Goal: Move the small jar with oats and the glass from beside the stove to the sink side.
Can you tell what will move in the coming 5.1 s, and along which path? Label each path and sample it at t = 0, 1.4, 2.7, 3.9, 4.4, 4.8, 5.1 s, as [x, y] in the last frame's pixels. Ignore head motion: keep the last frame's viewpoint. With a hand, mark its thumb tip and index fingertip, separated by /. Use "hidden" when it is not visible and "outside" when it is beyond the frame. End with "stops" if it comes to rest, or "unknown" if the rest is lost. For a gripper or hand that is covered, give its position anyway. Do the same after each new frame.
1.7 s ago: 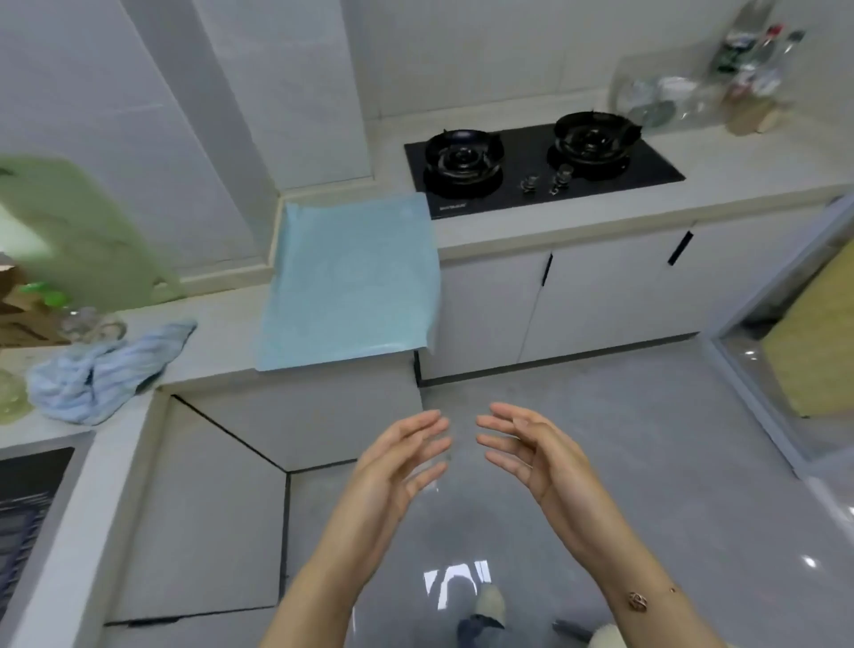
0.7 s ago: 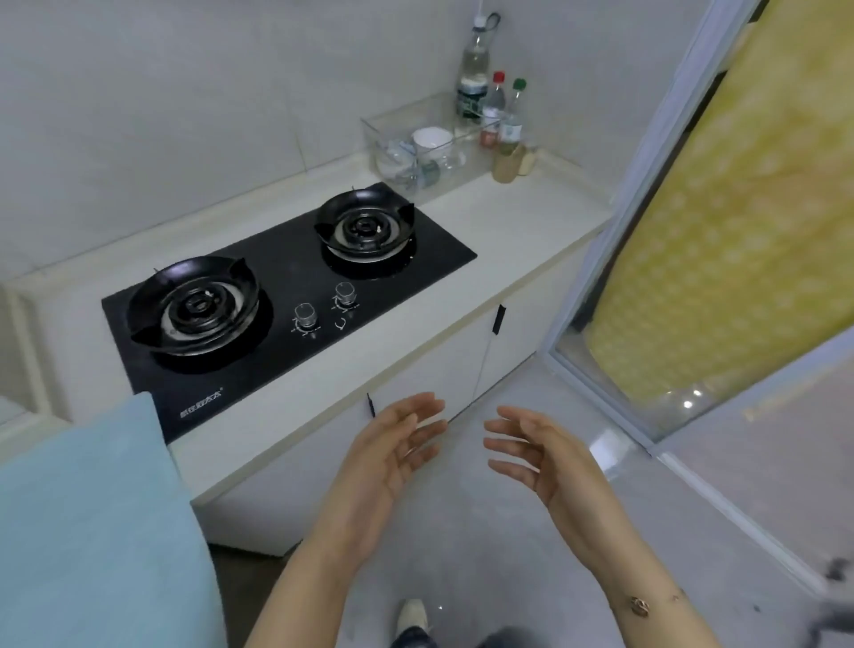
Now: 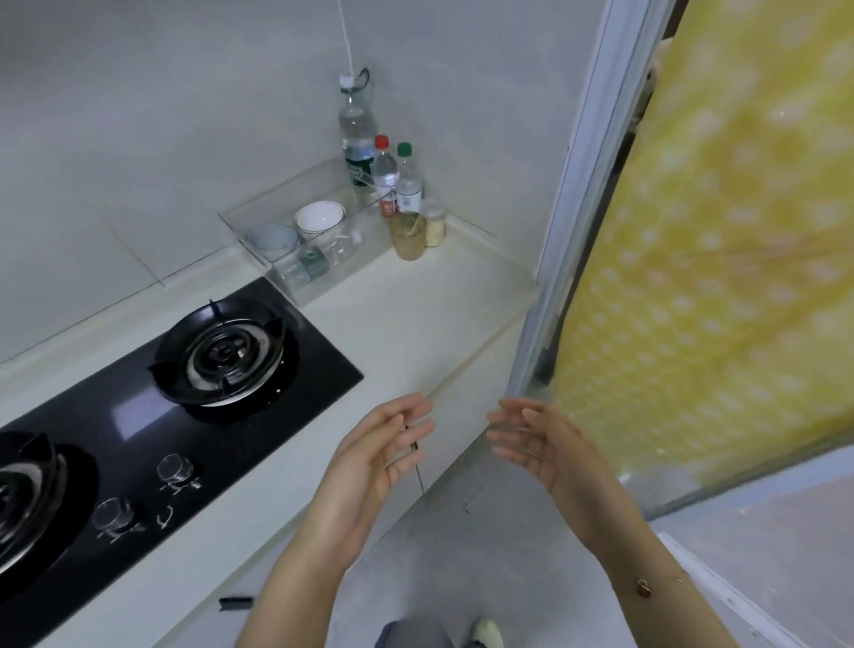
amber glass with spoon: [408, 236] [408, 236] [405, 265] [371, 245] [378, 232] [370, 235] [358, 241]
small clear jar of oats: [434, 223] [434, 223] [434, 227] [429, 255] [446, 223] [437, 226] [419, 224]
left hand: [400, 418]/[423, 399] [405, 232]/[396, 221] [426, 258]/[380, 240] [397, 222]/[351, 227] [392, 189]/[356, 210] [378, 187]/[348, 208] [363, 177]/[314, 216]
right hand: [524, 413]/[499, 407] [452, 210]/[443, 206] [438, 215]/[431, 205] [418, 223]/[426, 207] [439, 145]/[415, 187] [429, 144]/[407, 193] [415, 134]/[385, 185]

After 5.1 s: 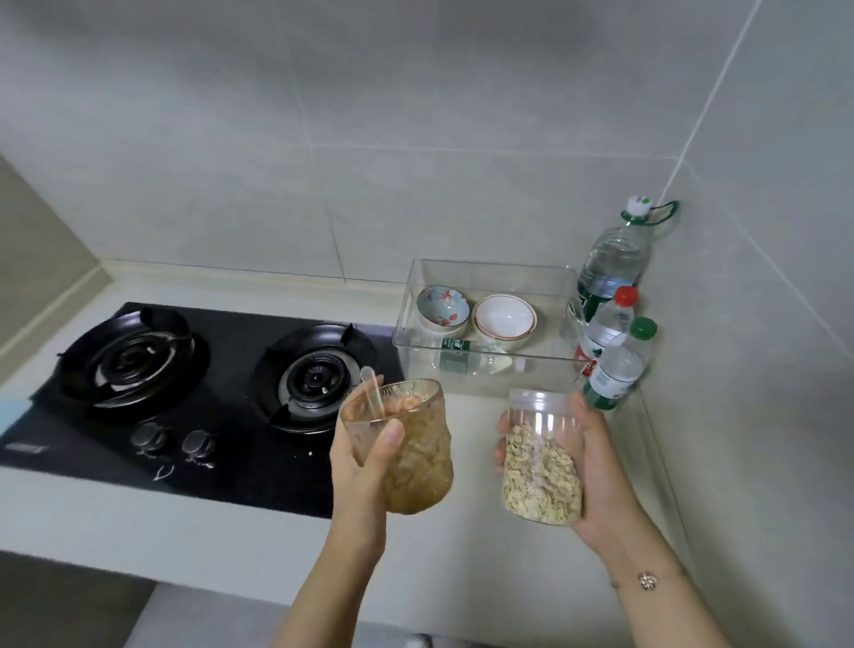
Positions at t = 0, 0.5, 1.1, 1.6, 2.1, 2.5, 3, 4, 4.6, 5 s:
amber glass with spoon: [403, 446] [316, 528] outside hidden hidden hidden hidden hidden hidden hidden
small clear jar of oats: [542, 458] [450, 488] outside outside outside hidden hidden hidden hidden hidden
left hand: [411, 422]/[384, 378] [323, 511]/[270, 450] outside unknown
right hand: [570, 402]/[502, 405] [451, 421]/[400, 439] [133, 633]/[148, 616] unknown

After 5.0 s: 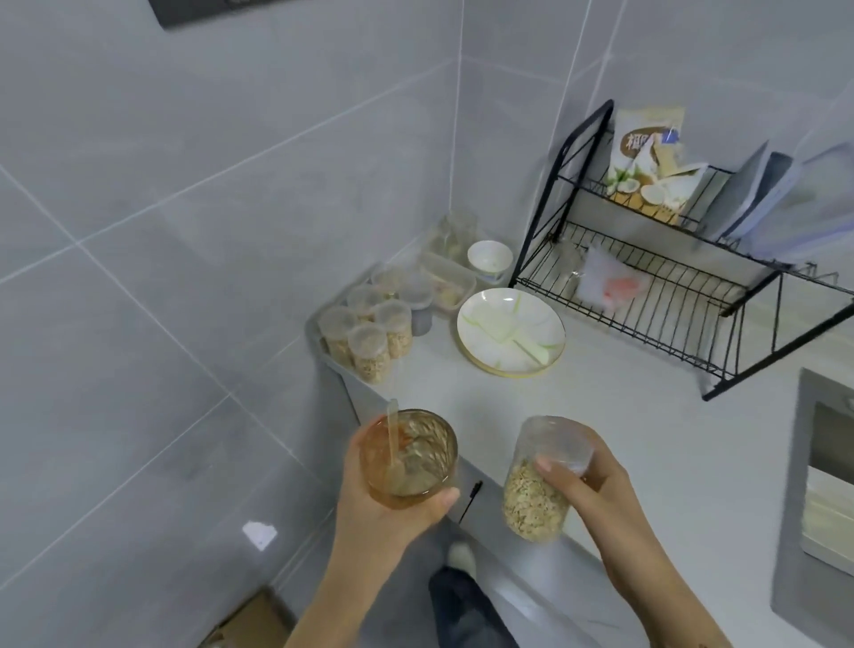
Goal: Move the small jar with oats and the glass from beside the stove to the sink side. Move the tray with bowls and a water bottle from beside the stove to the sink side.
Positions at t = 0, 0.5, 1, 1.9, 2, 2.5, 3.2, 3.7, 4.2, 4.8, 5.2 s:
amber glass with spoon: [410, 457] [431, 372] [431, 372] [444, 367] [443, 366] [434, 348] [430, 343] [430, 343] hidden hidden hidden
small clear jar of oats: [544, 478] [496, 385] [482, 390] [472, 377] [471, 376] [468, 368] [470, 370] [470, 370] [470, 370] hidden hidden
left hand: [452, 504]/[401, 427] [466, 381]/[429, 329] [451, 380]/[429, 326] [439, 364]/[456, 315] [439, 361]/[455, 312] [435, 339]/[439, 297] [446, 328]/[470, 317] [599, 520]/[640, 504] outside unknown
right hand: [539, 470]/[537, 429] [480, 387]/[499, 354] [462, 384]/[490, 352] [469, 369]/[484, 355] [467, 366]/[483, 355] [476, 359]/[493, 346] [504, 373]/[518, 352] [700, 629]/[724, 588] outside unknown

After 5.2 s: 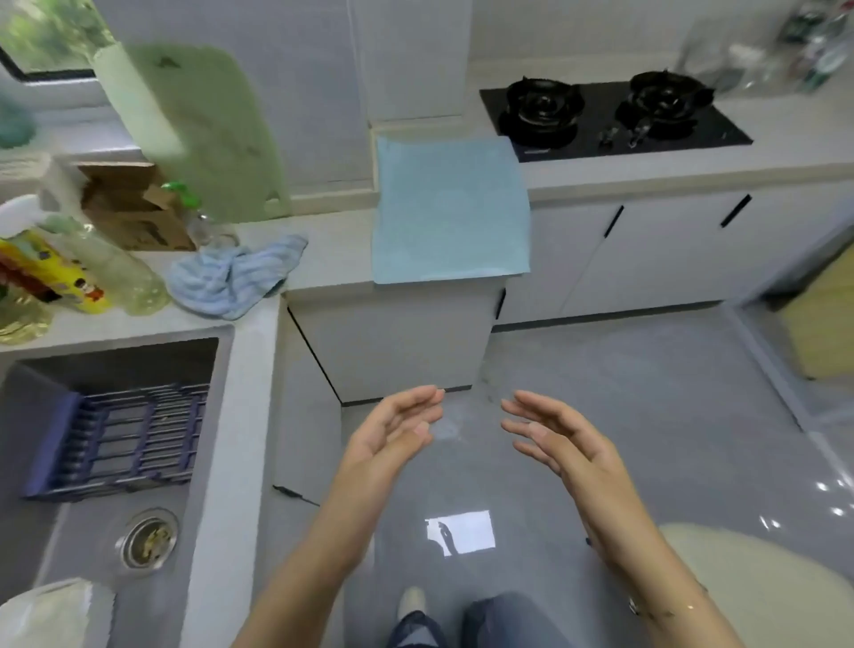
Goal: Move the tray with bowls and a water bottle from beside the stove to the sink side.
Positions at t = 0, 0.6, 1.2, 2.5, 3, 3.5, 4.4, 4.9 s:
clear plastic tray with bowls and a water bottle: [727, 60] [727, 60] [727, 60] [727, 60] [727, 60] [727, 60] [774, 70] [771, 78]
left hand: [425, 429]/[435, 395] [657, 249]/[662, 239] [745, 161]/[744, 160] outside [839, 10]/[838, 8] [781, 38]/[756, 51] [824, 65]/[812, 71] [823, 61]/[796, 78]
right hand: [530, 431]/[516, 400] [721, 272]/[714, 252] [797, 185]/[789, 173] outside outside [816, 37]/[815, 36] [843, 54]/[842, 56] [824, 60]/[828, 65]

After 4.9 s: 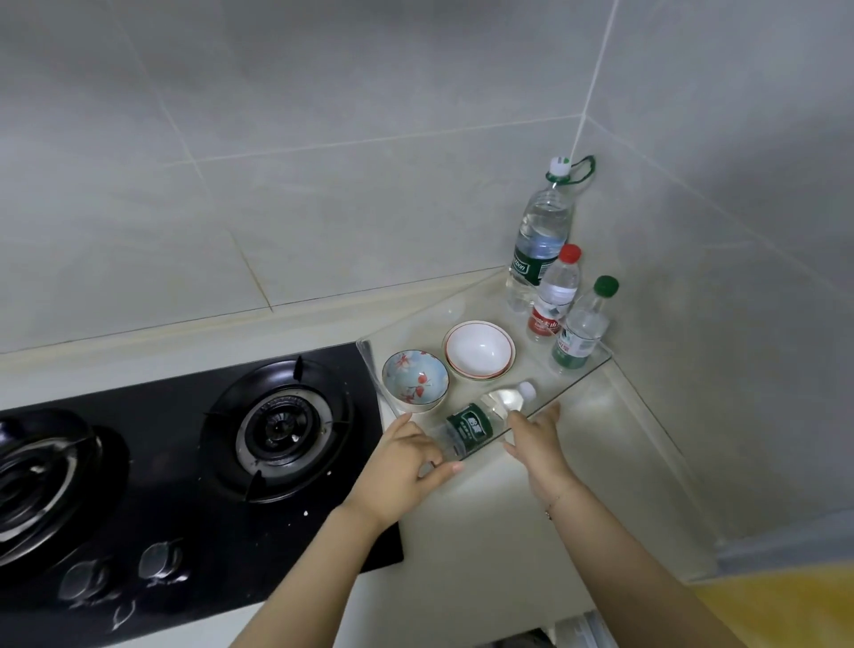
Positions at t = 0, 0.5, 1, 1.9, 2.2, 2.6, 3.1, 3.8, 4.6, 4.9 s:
clear plastic tray with bowls and a water bottle: [478, 374] [498, 441] [506, 454] [501, 467] [529, 503] [549, 555] [472, 645] outside outside hidden
left hand: [463, 465]/[437, 475] [429, 524]/[392, 559] [390, 456]/[375, 450] [387, 452]/[393, 474] [407, 521]/[412, 547] [421, 601]/[414, 643] outside unknown
right hand: [505, 411]/[535, 393] [508, 520]/[560, 492] [610, 445]/[617, 412] [575, 395]/[608, 412] [597, 426]/[634, 441] [628, 478]/[668, 493] [545, 531]/[597, 554] outside outside unknown

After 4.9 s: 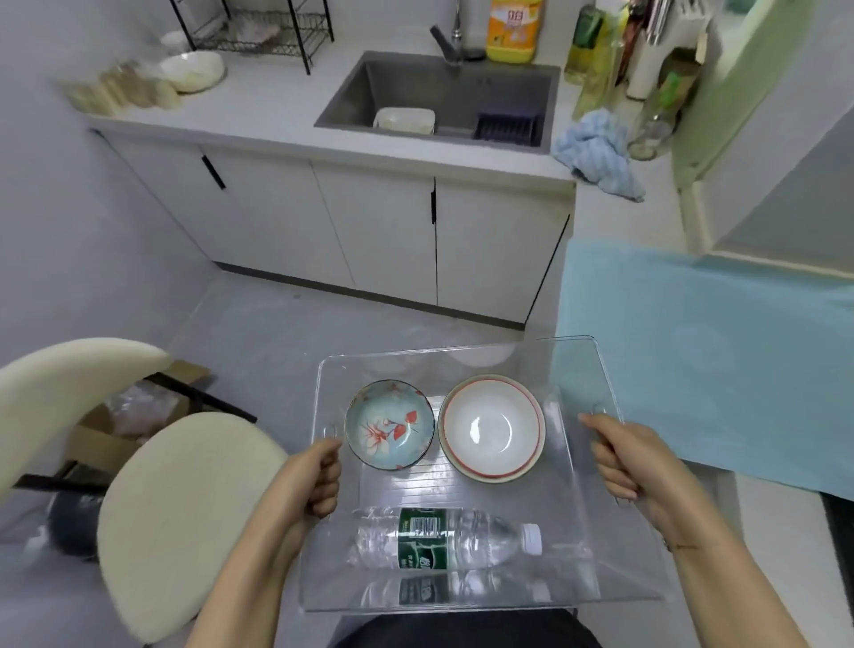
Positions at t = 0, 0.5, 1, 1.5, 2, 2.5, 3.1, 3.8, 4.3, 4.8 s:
clear plastic tray with bowls and a water bottle: [474, 474] [304, 297] [239, 192] [207, 109] [154, 71] [184, 51] [205, 48] [199, 37] [218, 29] [231, 23]
left hand: [341, 441]/[319, 459] [219, 307]/[200, 313] [167, 230]/[157, 230] [143, 153]/[139, 151] [114, 97]/[103, 98] [146, 64]/[136, 64] [175, 64]/[164, 58] [151, 59]/[153, 52] [169, 43]/[174, 39] [181, 36]/[186, 30]
right hand: [580, 420]/[620, 444] [408, 267]/[422, 268] [321, 173]/[329, 166] [278, 101]/[283, 90] [230, 72]/[230, 62] [255, 58]/[253, 49] [273, 46]/[266, 51] [266, 75]/[274, 47] [284, 66]/[293, 42] [292, 55]/[301, 32]

